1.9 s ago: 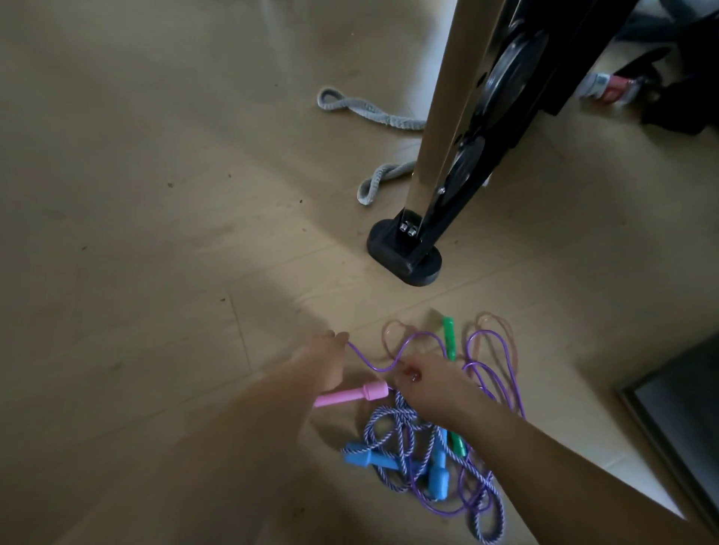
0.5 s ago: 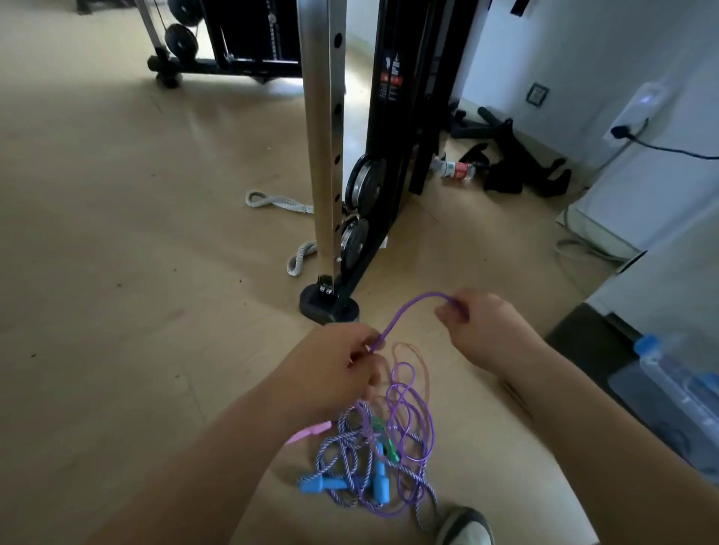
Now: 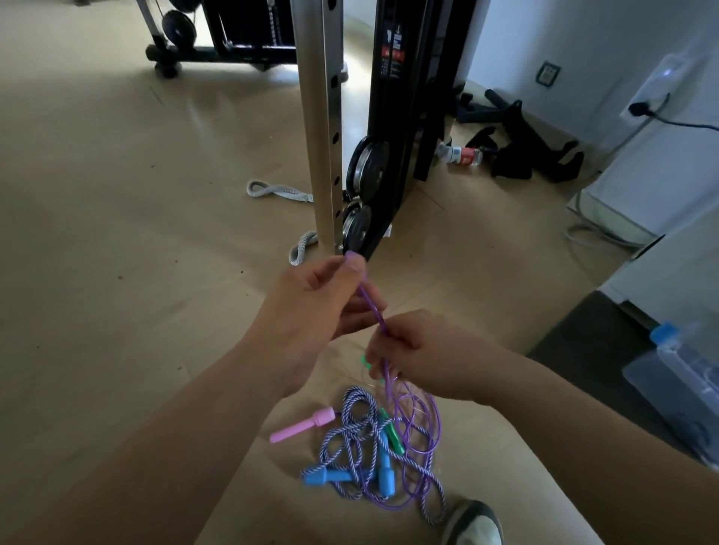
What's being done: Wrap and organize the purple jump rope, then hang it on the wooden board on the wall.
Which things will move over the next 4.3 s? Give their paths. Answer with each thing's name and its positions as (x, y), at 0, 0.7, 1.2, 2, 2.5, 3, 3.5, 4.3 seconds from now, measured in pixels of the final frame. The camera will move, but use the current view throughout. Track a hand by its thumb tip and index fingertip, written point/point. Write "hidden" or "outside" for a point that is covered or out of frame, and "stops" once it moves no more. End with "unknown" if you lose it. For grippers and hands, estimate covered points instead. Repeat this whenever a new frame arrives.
purple jump rope with pink handles: (393, 376) (395, 367) (369, 334) (374, 358) (396, 336) (365, 349) (377, 342) (372, 330)
orange jump rope with green handles: (395, 405) (410, 409) (402, 398) (391, 407) (413, 427) (392, 426) stops
left hand: (355, 262)/(371, 280) (346, 278)/(355, 269) (367, 385)/(378, 390) (374, 344)/(374, 300) (347, 417)/(343, 391) (369, 298)/(376, 310) (388, 352)/(397, 320) (380, 317)/(381, 326)
right hand: (375, 338)/(372, 358) (374, 369)/(357, 357) (398, 259)/(373, 274) (387, 284)/(375, 294) (457, 240)/(454, 255) (398, 298)/(373, 290) (384, 284)/(373, 292) (407, 260)/(390, 268)

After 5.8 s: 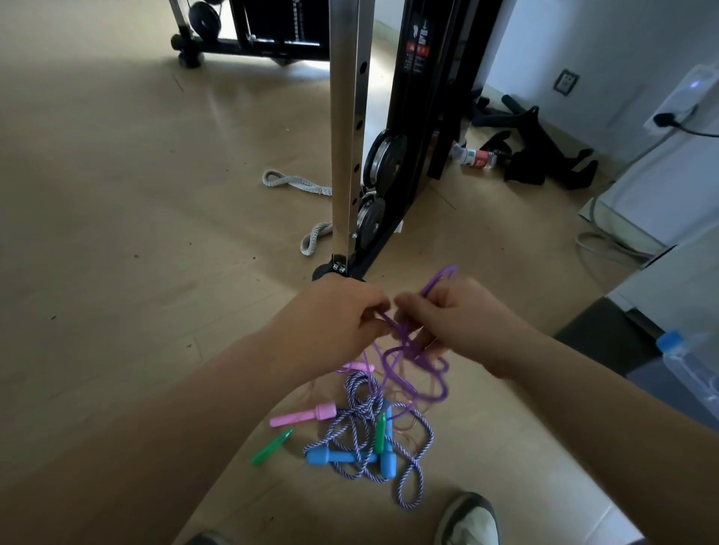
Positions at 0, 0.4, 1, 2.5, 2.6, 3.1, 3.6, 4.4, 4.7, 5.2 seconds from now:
purple jump rope with pink handles: (407, 348) (396, 309) (393, 318) (388, 345) (382, 351) (391, 336) (398, 332) (400, 327) (397, 338) (383, 344)
orange jump rope with green handles: (393, 402) (393, 402) (393, 402) (393, 402) (393, 402) (393, 402) (393, 402) (393, 405) (397, 411) (391, 417)
left hand: (386, 320)/(387, 313) (372, 366)/(356, 344) (391, 317)/(383, 271) (398, 326)/(390, 341) (404, 298)/(403, 301) (374, 383)/(373, 384) (401, 340)/(377, 359) (388, 376)/(375, 382) (390, 255)/(397, 284) (356, 301)/(379, 266)
right hand: (401, 297)/(406, 328) (429, 278)/(427, 310) (425, 273)/(427, 317) (405, 274)/(389, 293) (396, 321)/(378, 325) (402, 273)/(394, 285) (419, 259)/(400, 280) (415, 251)/(399, 263) (412, 323)/(387, 309) (428, 358)/(385, 347)

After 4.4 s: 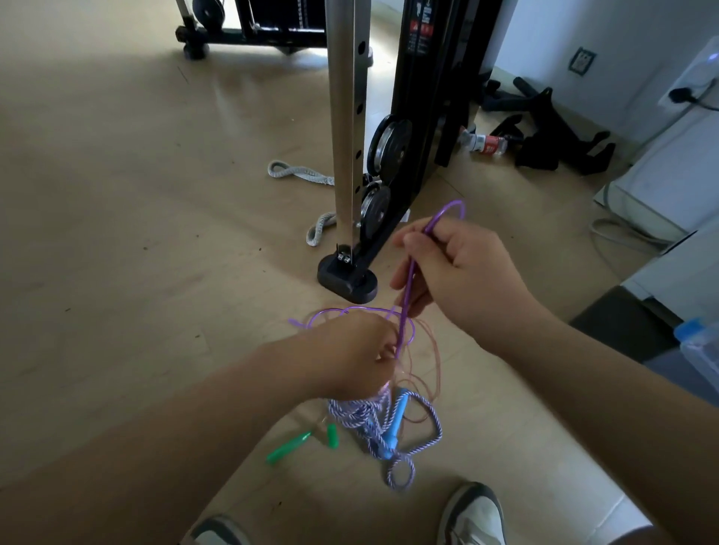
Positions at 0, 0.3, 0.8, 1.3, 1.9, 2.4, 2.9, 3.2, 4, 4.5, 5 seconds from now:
purple jump rope with pink handles: (399, 315) (396, 325) (382, 331) (394, 336) (408, 335) (389, 335) (403, 303) (399, 331) (420, 340) (433, 334) (402, 330)
left hand: (388, 365)/(376, 370) (388, 240)/(396, 271) (354, 288)/(378, 252) (402, 290)/(394, 284) (401, 350)/(364, 360) (365, 281)/(357, 305) (419, 294)/(409, 309) (364, 245)/(352, 275) (434, 280)/(403, 275) (416, 343)/(407, 358) (362, 254)/(362, 265)
right hand: (413, 236)/(396, 248) (411, 310)/(386, 296) (428, 346)/(384, 335) (395, 267)/(390, 312) (401, 244)/(419, 287) (397, 265)/(379, 300) (431, 255)/(439, 288) (410, 254)/(393, 298) (440, 261)/(417, 315) (442, 243)/(420, 273) (404, 284)/(391, 336)

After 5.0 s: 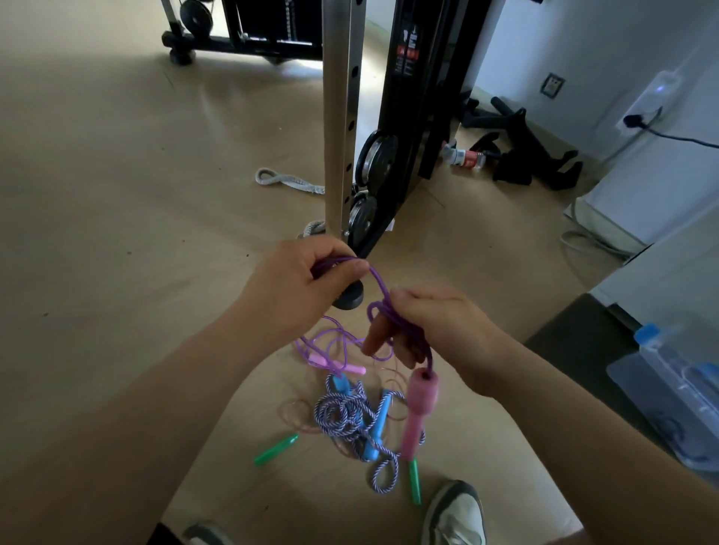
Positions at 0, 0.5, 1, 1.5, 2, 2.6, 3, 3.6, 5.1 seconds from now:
purple jump rope with pink handles: (393, 331) (417, 310) (404, 313) (412, 304) (401, 310) (404, 331) (400, 324) (406, 316) (402, 305)
left hand: (358, 262)/(357, 272) (409, 362)/(399, 367) (359, 288)/(373, 307) (400, 305)/(387, 324) (369, 315)/(376, 316) (367, 291)/(363, 292) (358, 295)/(373, 302) (388, 307)/(382, 307) (372, 335)/(383, 345)
right hand: (395, 290)/(383, 338) (409, 274)/(415, 299) (412, 256)/(368, 282) (415, 283)/(428, 315) (408, 263)/(376, 299) (397, 285)/(384, 322) (399, 280)/(372, 314) (407, 290)/(409, 328) (418, 265)/(374, 287)

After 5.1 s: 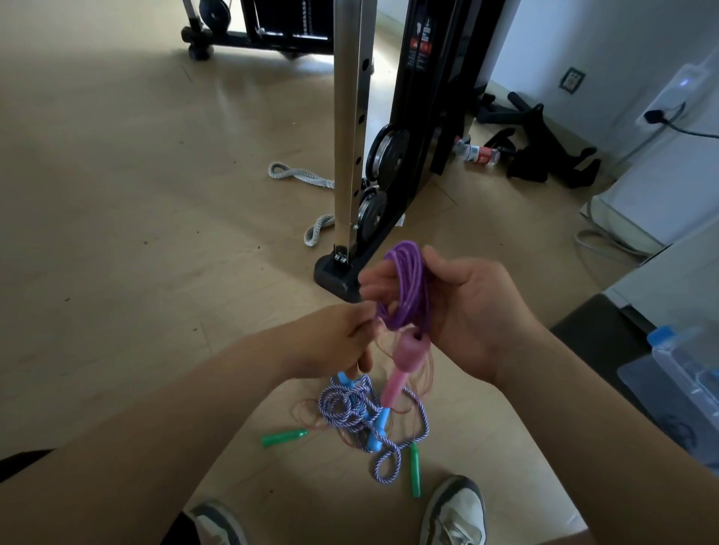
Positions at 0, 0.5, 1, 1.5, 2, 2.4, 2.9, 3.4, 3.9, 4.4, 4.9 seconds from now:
purple jump rope with pink handles: (404, 294) (406, 298) (402, 303) (415, 298) (431, 295) (406, 281) (410, 289) (428, 287) (388, 329) (381, 325) (392, 313)
left hand: (374, 324)/(385, 334) (393, 298)/(383, 298) (357, 301)/(377, 311) (394, 333)/(410, 307) (402, 304)/(419, 284) (378, 280)/(394, 265) (389, 307)/(397, 287) (366, 294)/(366, 290) (323, 236)/(331, 224) (337, 260)/(349, 267) (415, 335)/(398, 319)
right hand: (420, 255)/(376, 275) (411, 292)/(419, 320) (413, 249)/(365, 289) (433, 263)/(393, 289) (452, 252)/(427, 287) (429, 253)/(403, 271) (424, 260)/(418, 267) (435, 263)/(431, 266) (391, 302)/(383, 312) (389, 303)/(381, 306) (399, 294)/(401, 295)

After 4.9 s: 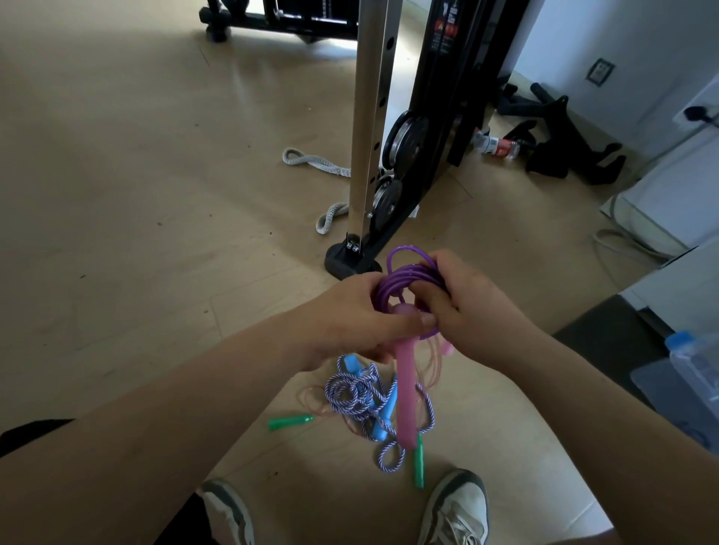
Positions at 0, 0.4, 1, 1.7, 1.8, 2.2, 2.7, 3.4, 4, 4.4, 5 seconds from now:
purple jump rope with pink handles: (409, 301) (427, 298) (410, 303) (398, 309) (391, 298) (379, 281) (395, 316) (418, 351) (403, 328) (403, 318) (414, 305)
left hand: (432, 324)/(414, 307) (366, 316)/(384, 292) (404, 315)/(409, 291) (383, 296)/(380, 293) (375, 284)/(373, 284) (362, 263)/(354, 270) (379, 298)/(375, 294) (396, 362)/(402, 338) (393, 348)/(390, 313) (387, 328)/(391, 301) (396, 299)/(396, 287)
right hand: (417, 282)/(419, 283) (439, 274)/(436, 273) (417, 281)/(409, 278) (400, 313)/(414, 291) (410, 317)/(416, 297) (431, 344)/(419, 319) (432, 280)/(431, 261) (415, 278)/(411, 267) (405, 290)/(417, 252) (394, 312)/(394, 256) (411, 274)/(393, 275)

